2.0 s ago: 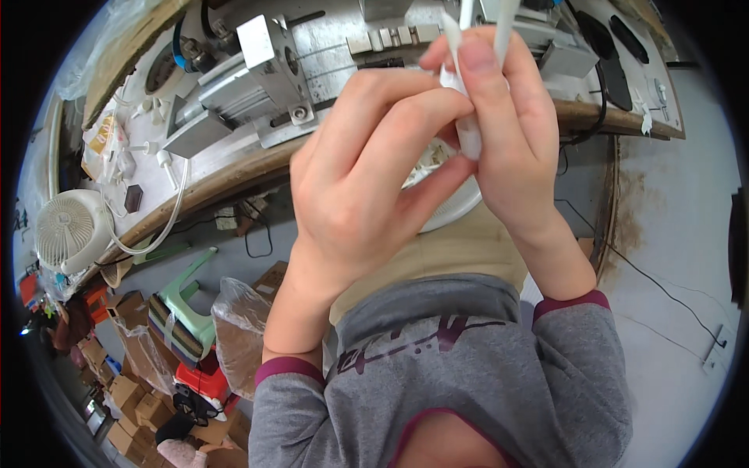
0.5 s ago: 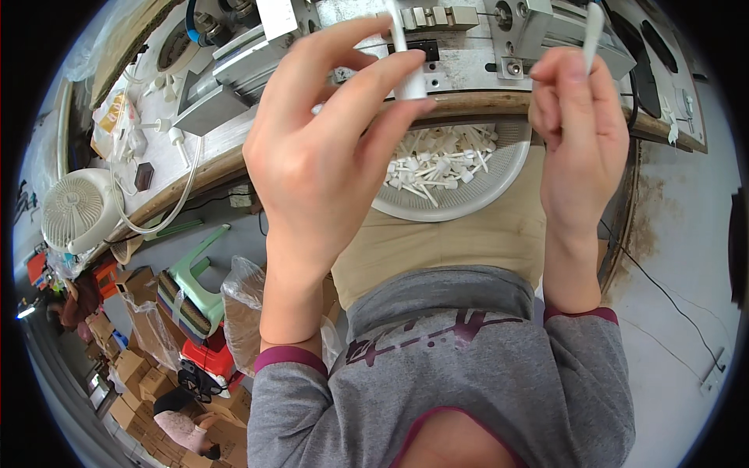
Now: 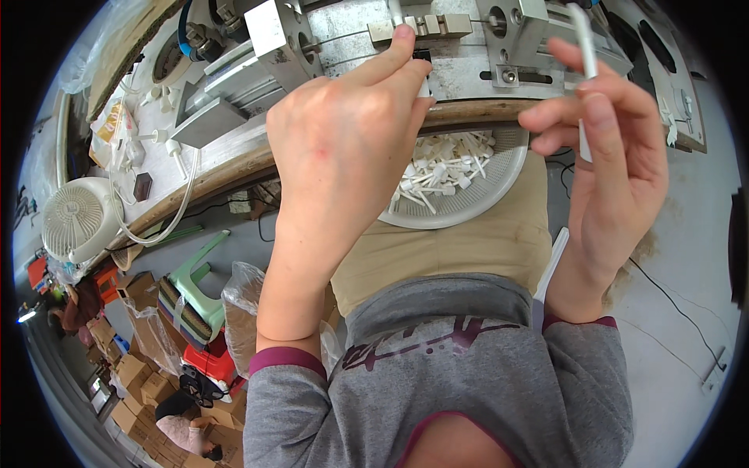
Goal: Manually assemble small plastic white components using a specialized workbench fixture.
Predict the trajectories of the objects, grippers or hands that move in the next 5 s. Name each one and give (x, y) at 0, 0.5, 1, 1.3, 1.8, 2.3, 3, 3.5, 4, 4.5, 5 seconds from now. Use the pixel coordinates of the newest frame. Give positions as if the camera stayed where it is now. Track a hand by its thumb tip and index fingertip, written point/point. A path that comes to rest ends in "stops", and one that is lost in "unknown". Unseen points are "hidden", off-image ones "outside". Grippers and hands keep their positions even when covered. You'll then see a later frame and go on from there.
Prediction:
white plastic cap with stem: (405, 41) (444, 167) hidden hidden hidden hidden hidden hidden hidden hidden hidden
white plastic cap with stem: (586, 80) (506, 66) (407, 81) (407, 83) (464, 191) hidden hidden hidden hidden hidden hidden
white plastic cap with stem: hidden hidden hidden hidden (386, 200) (395, 233) (389, 238) (404, 240) (408, 72) (405, 42) (441, 209)
left hand: (414, 100)/(414, 68) (440, 217)/(443, 187) (423, 198)/(422, 176) (396, 169)/(401, 160) (402, 189)/(400, 186) (409, 201)/(391, 228) (383, 188)/(369, 230) (394, 192)/(379, 222) (419, 125)/(422, 84) (423, 100)/(417, 71) (435, 226)/(443, 201)
right hand: (600, 103)/(581, 50) (487, 124)/(487, 61) (424, 104)/(412, 71) (441, 110)/(420, 78) (445, 212)/(445, 176) (433, 240)/(428, 228) (431, 250)/(430, 245) (424, 240)/(437, 238) (492, 141)/(488, 103) (480, 182)/(475, 170) (467, 224)/(467, 212)

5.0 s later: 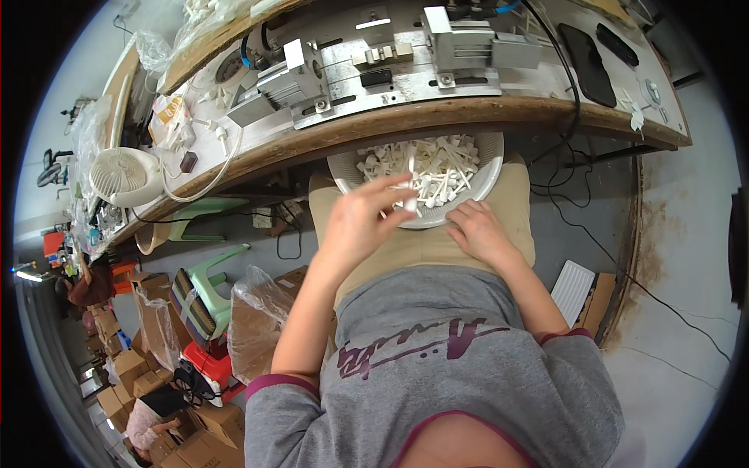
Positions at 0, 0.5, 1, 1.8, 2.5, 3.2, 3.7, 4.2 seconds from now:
round plastic basket of white parts: (421, 175) (423, 173) (420, 182) (417, 179) (399, 165) stops
large clear plastic bag of white parts: (217, 21) (217, 21) (217, 21) (217, 21) (217, 21) outside outside outside
left hand: (407, 208)/(412, 186) (410, 229)/(407, 199) (410, 240)/(416, 229) (408, 245)/(406, 237) (411, 109)/(426, 80) outside outside outside
right hand: (451, 229)/(451, 219) (448, 224)/(450, 216) (450, 223)/(450, 216) (437, 226)/(436, 217) (474, 397)/(493, 392) outside unknown

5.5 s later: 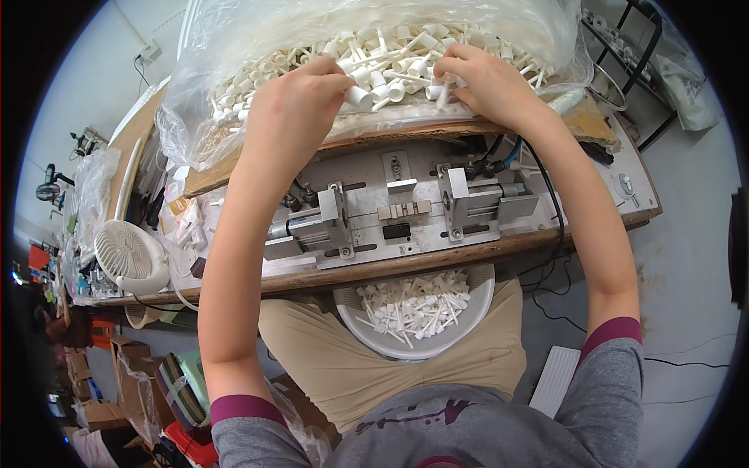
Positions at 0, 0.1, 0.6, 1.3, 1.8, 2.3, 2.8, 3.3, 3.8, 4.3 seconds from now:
white plastic cap with stem: (356, 96) (354, 108) (399, 224) (397, 225) hidden hidden hidden hidden hidden hidden
white plastic cap with stem: (442, 91) (438, 91) (492, 107) (435, 209) (395, 210) (390, 239) hidden hidden hidden hidden
white plastic cap with stem: hidden hidden hidden hidden (356, 69) (379, 193) (397, 213) (393, 261) hidden hidden
white plastic cap with stem: hidden hidden hidden hidden hidden hidden (443, 101) (404, 232) (398, 234) hidden
white plastic cap with stem: hidden hidden hidden hidden hidden hidden hidden hidden (378, 141) (396, 211)
left hand: (340, 97)/(350, 84) (342, 109)/(355, 88) (401, 266)/(402, 243) (399, 233)/(399, 205) (353, 69)/(353, 51) (385, 223)/(384, 195) (406, 259)/(405, 239) (359, 103)/(361, 76) (374, 171)/(382, 139) (401, 258)/(401, 239)
right hand: (452, 87)/(442, 73) (450, 86)/(444, 75) (476, 85)/(476, 82) (449, 242)/(445, 219) (418, 257)/(409, 241) (444, 142)/(450, 122) (436, 116)/(447, 107) (425, 263)/(423, 249) (415, 246)/(411, 232) (419, 87)/(410, 84)

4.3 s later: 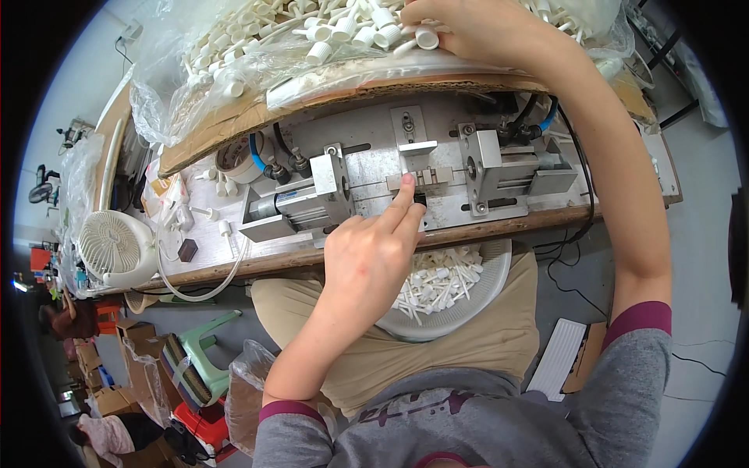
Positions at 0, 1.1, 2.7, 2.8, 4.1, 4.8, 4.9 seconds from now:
white plastic cap with stem: hidden (475, 231) (410, 223) (410, 223) hidden hidden hidden
white plastic cap with stem: hidden (518, 200) (422, 194) (421, 190) (410, 213) hidden hidden
white plastic cap with stem: hidden hidden hidden hidden (391, 203) (411, 205) (411, 205)
white plastic cap with stem: hidden hidden hidden hidden (413, 59) (450, 151) (442, 186)
left hand: (413, 234)/(414, 212) (416, 237)/(418, 212) (334, 61)/(330, 36) (324, 39)/(320, 16) (392, 249)/(393, 220) (421, 214)/(413, 185) (397, 131)/(387, 105)
right hand: (436, 32)/(425, 28) (493, 210)/(484, 198) (448, 243)/(445, 224) (441, 244)/(437, 227) (418, 66)/(432, 52) (455, 195)/(457, 165) (454, 223)/(449, 197)

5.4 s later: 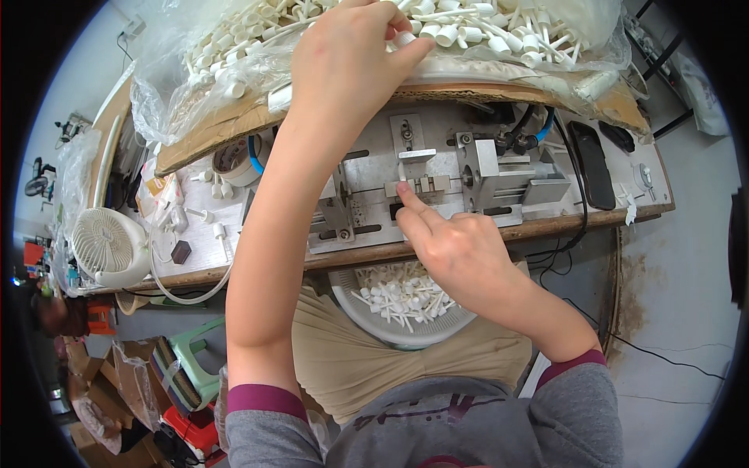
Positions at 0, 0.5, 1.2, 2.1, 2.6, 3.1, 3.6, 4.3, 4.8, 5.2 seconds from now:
white plastic cap with stem: (404, 39) (406, 200) (403, 188) hidden hidden hidden hidden hidden hidden hidden
white plastic cap with stem: hidden hidden (459, 113) (409, 213) hidden hidden hidden hidden hidden hidden
white plastic cap with stem: hidden hidden hidden (397, 106) (403, 192) (402, 183) hidden hidden hidden hidden
white plastic cap with stem: hidden hidden hidden hidden hidden hidden (411, 122) (402, 184) (396, 227) hidden
white plastic cap with stem: hidden hidden hidden hidden hidden hidden (418, 84) (472, 197) (431, 254) (402, 190)
white plastic cap with stem: hidden hidden hidden hidden hidden hidden hidden (502, 150) (488, 171) (498, 183)
white plastic cap with stem: hidden hidden hidden hidden hidden hidden (506, 24) (542, 137) (509, 144) (520, 154)
left hand: (424, 46)/(404, 39) (405, 244)/(408, 218) (411, 247)/(410, 220) (404, 138)/(410, 85) (410, 250)/(410, 227) (410, 241)/(410, 217) (417, 194)/(373, 115) (413, 244)/(410, 216) (444, 306)/(451, 266) (412, 247)/(411, 226)
right hand: (429, 243)/(424, 228) (477, 12)/outside (448, 156)/(452, 124) (434, 195)/(437, 168) (443, 28)/(429, 3) outside (492, 47)/(464, 36) (523, 156)/(500, 132) (495, 170)/(467, 149) (514, 169)/(478, 165)

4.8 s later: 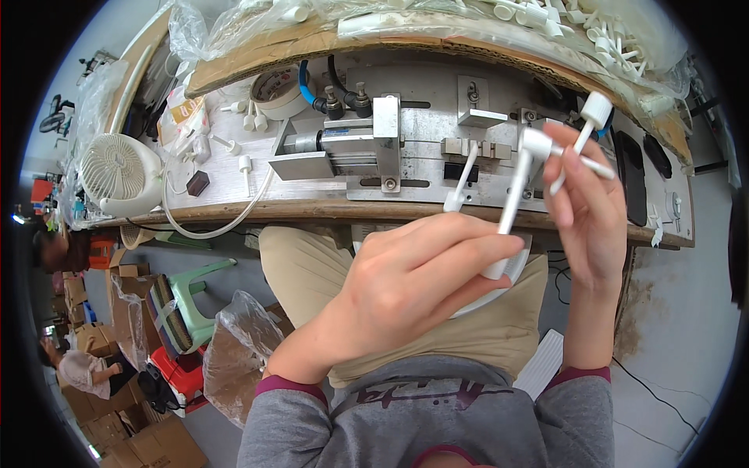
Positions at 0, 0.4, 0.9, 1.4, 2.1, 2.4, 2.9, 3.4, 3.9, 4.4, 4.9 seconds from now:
white plastic cap with stem: (509, 216) (465, 151) (462, 163) hidden hidden hidden hidden hidden hidden hidden hidden
white plastic cap with stem: (558, 152) (564, 167) (533, 212) (463, 179) (463, 175) hidden hidden hidden hidden hidden hidden
white plastic cap with stem: (585, 132) (592, 145) (550, 174) (594, 170) (500, 184) (470, 169) (460, 146) (463, 164) hidden hidden hidden
white plastic cap with stem: hidden hidden hidden hidden hidden hidden (447, 28) (452, 167) (464, 146) (434, 237) hidden
white plastic cap with stem: hidden hidden hidden hidden hidden hidden hidden hidden (516, 40) (470, 175) (463, 158)
left hand: (492, 279)/(515, 237) (458, 213)/(463, 190) (506, 253)/(527, 194) (458, 224)/(465, 193) (466, 77)/(465, 41) outside (456, 60)/(456, 19) (445, 213)/(455, 182) (460, 210)/(466, 185) outside (469, 9)/outside
right hand: (568, 152)/(541, 126) (583, 157)/(547, 144) (549, 191)/(516, 200) (582, 173)/(562, 134) (500, 222)/(508, 198) (479, 212)/(476, 193) (473, 214)/(474, 197) (539, 60)/(540, 27) (514, 87)/(513, 55) (469, 226)/(472, 205) (462, 211)/(466, 190)

